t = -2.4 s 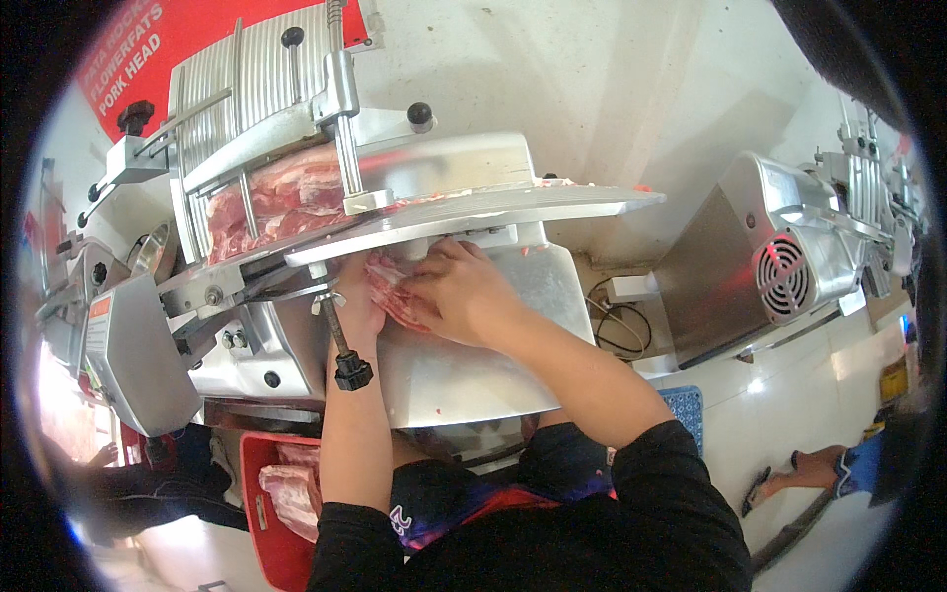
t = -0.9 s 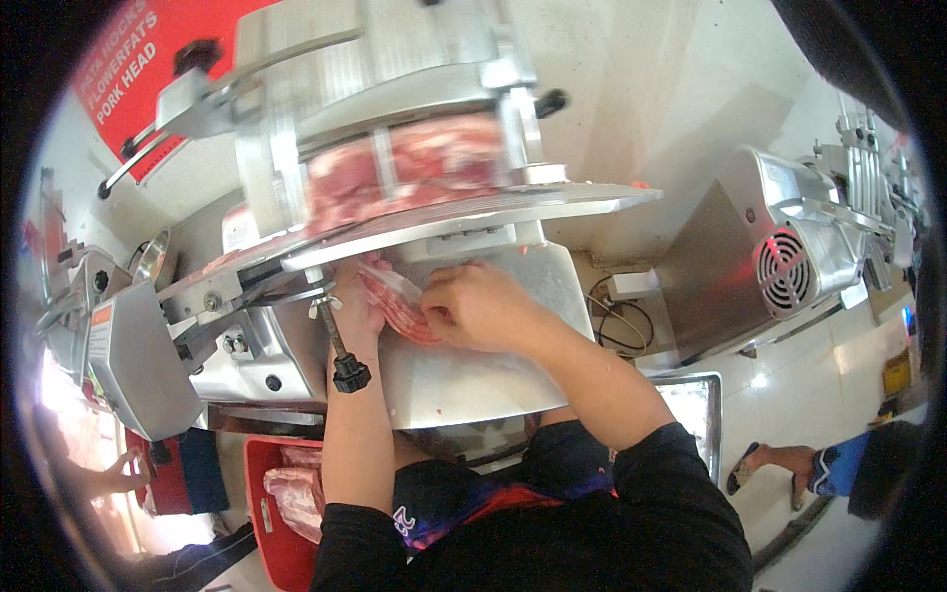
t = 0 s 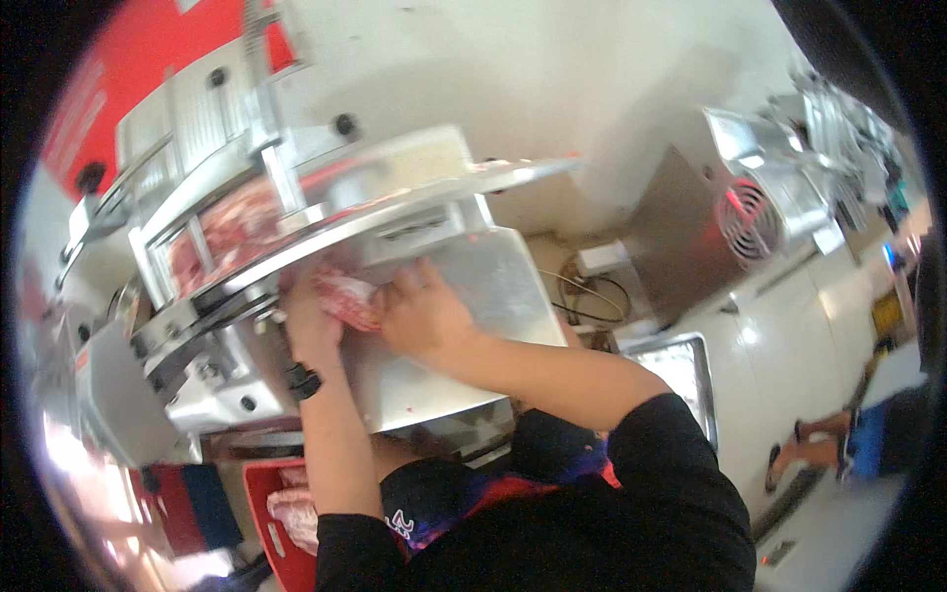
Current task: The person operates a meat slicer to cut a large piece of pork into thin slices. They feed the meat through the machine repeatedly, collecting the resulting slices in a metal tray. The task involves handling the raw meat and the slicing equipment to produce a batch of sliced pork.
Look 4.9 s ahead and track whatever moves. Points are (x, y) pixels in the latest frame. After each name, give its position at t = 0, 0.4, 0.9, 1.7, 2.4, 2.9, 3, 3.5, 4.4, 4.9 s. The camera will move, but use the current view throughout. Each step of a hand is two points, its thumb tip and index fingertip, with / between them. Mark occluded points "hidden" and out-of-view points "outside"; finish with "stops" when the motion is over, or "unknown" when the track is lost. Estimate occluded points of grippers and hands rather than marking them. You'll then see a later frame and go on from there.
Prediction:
first stack of pork belly slices: (346, 297) (547, 298) (668, 368) (655, 389) (660, 359) (666, 352) (666, 352) hidden hidden hidden
second stack of pork belly slices: hidden hidden (262, 281) (265, 301) (271, 310) (331, 316) (342, 305) (348, 266) (360, 307) (365, 301)
rectangular metal tray: (670, 388) (670, 388) (670, 388) (669, 410) (646, 407) stops
left hand: (308, 257)/(305, 250) (289, 261)/(296, 248) (255, 279)/(246, 254) (241, 284)/(251, 268) (244, 280)/(255, 266) (287, 277)/(301, 277) (296, 269)/(302, 267) (313, 254)/(329, 246) (302, 260)/(307, 245) (324, 254)/(328, 248)
right hand: (389, 319)/(391, 296) (554, 324)/(572, 290) (659, 371)/(643, 374) (631, 402)/(648, 413) (636, 359)/(673, 364) (634, 329)/(652, 321) (628, 311)/(640, 297) (380, 321)/(352, 301) (390, 318)/(399, 304) (382, 316)/(375, 285)

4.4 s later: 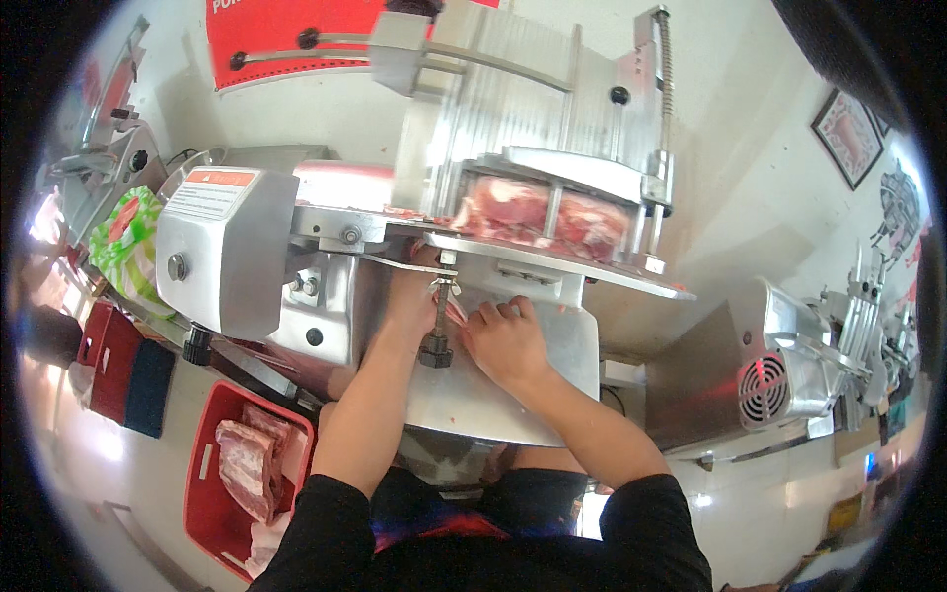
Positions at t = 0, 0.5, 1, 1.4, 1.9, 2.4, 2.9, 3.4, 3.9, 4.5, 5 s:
second stack of pork belly slices: (453, 311) (461, 308) (471, 308) (469, 293) (480, 304) (471, 334) (460, 311) (467, 316) (452, 295) (439, 301) (456, 310)
left hand: (430, 241)/(437, 231) (451, 249)/(451, 245) (452, 243)/(454, 241) (449, 237)/(454, 230) (440, 249)/(440, 239) (445, 244)/(453, 244) (413, 242)/(434, 243) (452, 257)/(443, 247) (439, 248)/(438, 241) (437, 251)/(433, 246) (431, 240)/(427, 231)
right hand: (470, 334)/(484, 327) (468, 329)/(478, 301) (484, 324)/(486, 296) (486, 324)/(497, 306) (509, 327)/(526, 312) (512, 323)/(512, 268) (491, 317)/(492, 307) (498, 336)/(498, 314) (452, 318)/(466, 256) (453, 346)/(469, 315) (496, 326)/(494, 298)

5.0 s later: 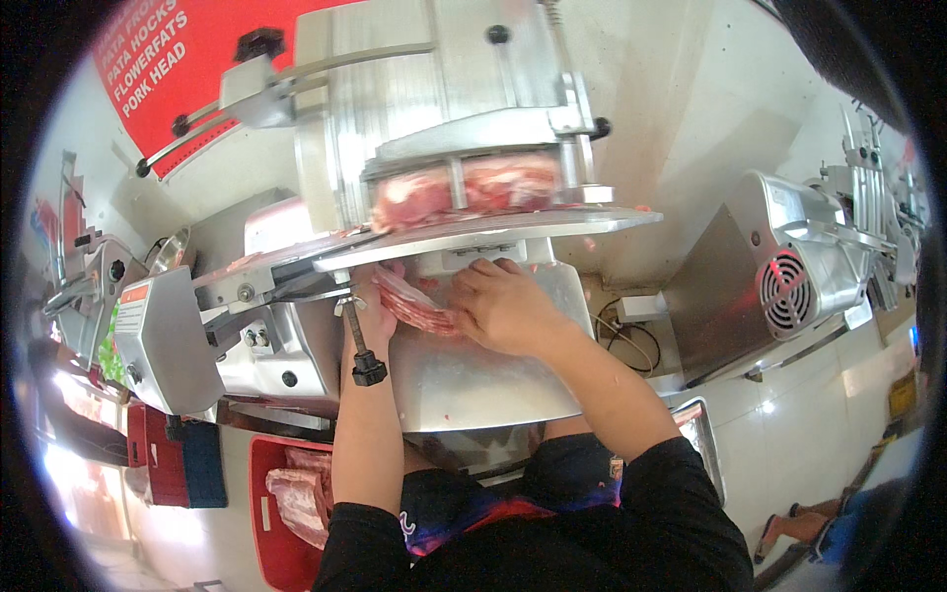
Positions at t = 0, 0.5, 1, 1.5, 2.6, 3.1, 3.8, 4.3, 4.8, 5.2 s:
second stack of pork belly slices: (416, 306) (414, 295) (419, 307) (415, 303) (409, 302) (419, 304) (410, 298) (414, 297) (454, 316) (795, 386)
left hand: (373, 248)/(368, 240) (381, 246)/(378, 235) (386, 255)/(383, 247) (378, 257)/(366, 243) (376, 251)/(370, 239) (397, 250)/(387, 236) (376, 250)/(370, 238) (394, 248)/(385, 236) (334, 250)/(372, 233) (307, 244)/(318, 233)
right hand: (456, 310)/(446, 284) (443, 293)/(432, 274) (452, 327)/(443, 307) (432, 294)/(412, 257) (416, 305)/(410, 251) (432, 307)/(418, 276) (411, 313)/(412, 251) (424, 340)/(422, 270) (529, 353)/(538, 328) (720, 427)/(719, 418)

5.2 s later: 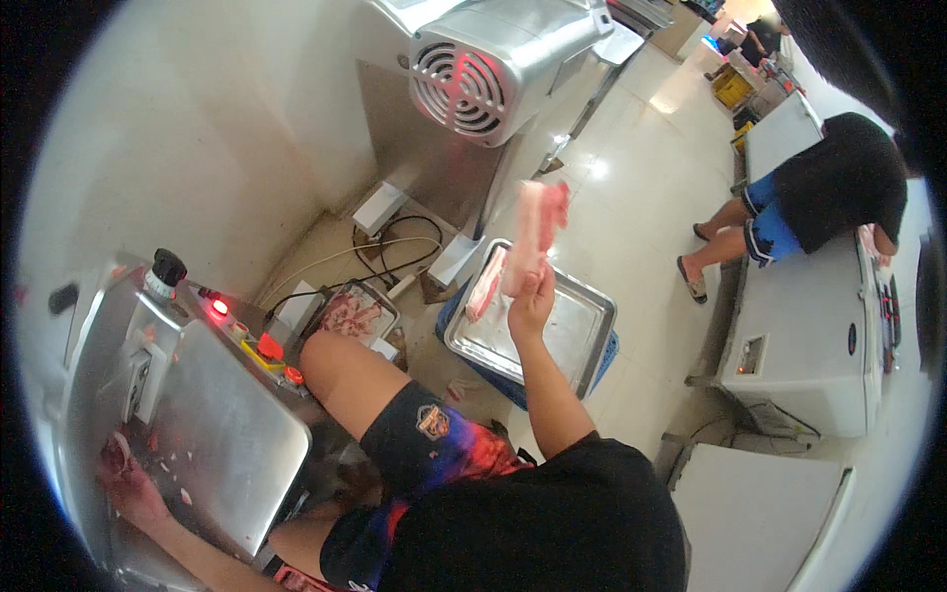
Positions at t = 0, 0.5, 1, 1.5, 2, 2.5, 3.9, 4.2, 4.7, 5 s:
second stack of pork belly slices: (534, 237) (507, 274) (481, 289) stops
loose pile of thin pork slices: (115, 453) (128, 475) (127, 456) (137, 419) (157, 429) (171, 437) (171, 454) (174, 450) (172, 447) (167, 454)
left hand: (104, 464)/(102, 444) (104, 482)/(101, 465) (110, 480)/(106, 447) (106, 421)/(109, 393) (116, 429)/(120, 405) (133, 431)/(139, 419) (118, 437)/(124, 421) (120, 421)/(127, 407) (135, 438)/(140, 423) (120, 447)/(126, 429)
right hand: (527, 277)/(523, 263) (500, 296)/(496, 308) (537, 314)/(544, 309) (226, 438)/(196, 418) (186, 449)/(166, 425) (164, 442)/(147, 418) (165, 448)/(140, 424) (171, 446)/(150, 429) (168, 451)/(142, 421) (164, 451)/(129, 418)

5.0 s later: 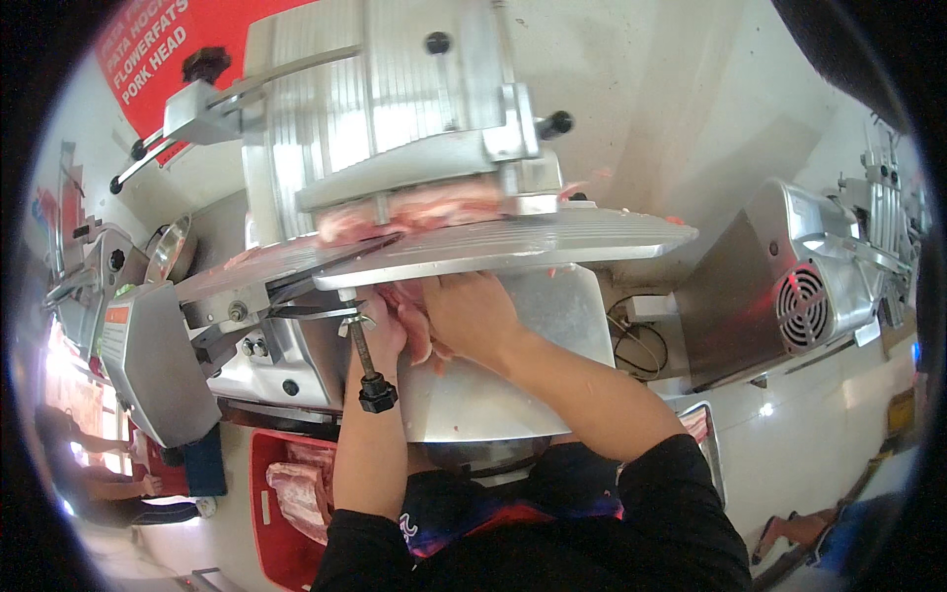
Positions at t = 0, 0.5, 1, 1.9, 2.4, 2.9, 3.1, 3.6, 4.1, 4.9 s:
loose pile of thin pork slices: (413, 320) (416, 323) (414, 319) (423, 312) (414, 320) (425, 317) (426, 321) (427, 336) (422, 322) (415, 314)
left hand: (357, 262)/(382, 260) (380, 254)/(404, 254) (359, 259)/(385, 255) (382, 257)/(397, 252) (366, 260)/(386, 257) (399, 255)/(415, 248) (378, 266)/(400, 265) (369, 282)/(388, 280) (395, 265)/(400, 259) (369, 269)/(385, 257)
right hand: (423, 318)/(426, 266) (437, 331)/(433, 293) (424, 318)/(428, 266) (450, 340)/(455, 301) (416, 315)/(422, 252) (429, 325)/(432, 279) (449, 335)/(454, 292) (420, 316)/(434, 286) (442, 328)/(441, 277) (429, 322)/(430, 261)

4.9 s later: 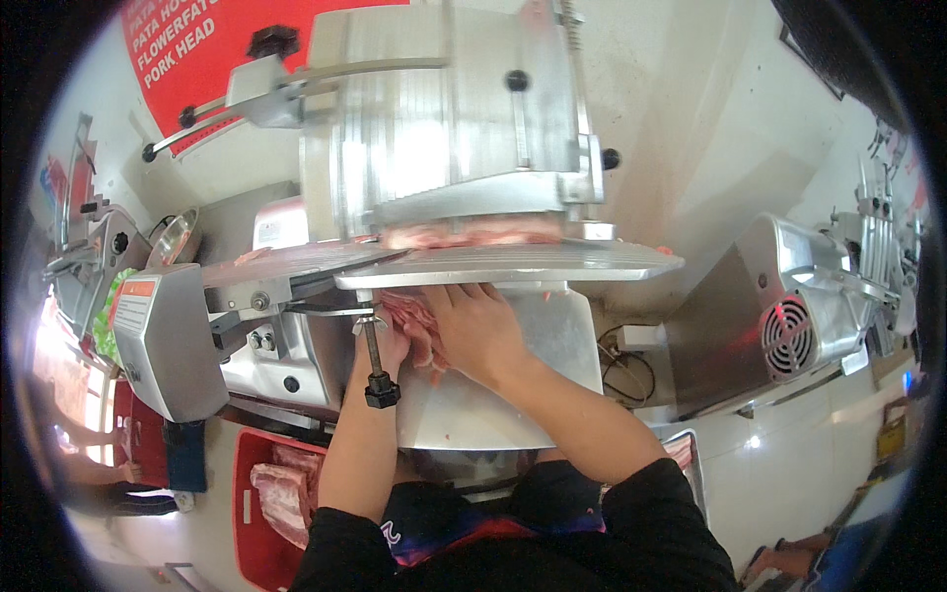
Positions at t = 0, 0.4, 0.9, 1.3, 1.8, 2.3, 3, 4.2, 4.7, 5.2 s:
loose pile of thin pork slices: (416, 326) (418, 325) (423, 322) (419, 343) (425, 359) (434, 362) (433, 332) (476, 346) (491, 348) (461, 351)
left hand: (375, 279)/(390, 270) (389, 265)/(397, 259) (370, 271)/(391, 263) (364, 291)/(387, 285) (368, 317)/(390, 311) (364, 319)/(385, 314) (380, 283)/(396, 275) (390, 272)/(401, 257) (496, 332)/(496, 291) (381, 252)/(395, 248)
right hand: (430, 334)/(435, 276) (424, 329)/(425, 271) (454, 352)/(465, 311) (426, 336)/(431, 294) (432, 345)/(438, 326) (433, 337)/(448, 314) (441, 338)/(440, 294) (548, 323)/(525, 298) (556, 303)/(572, 270) (489, 356)/(480, 318)

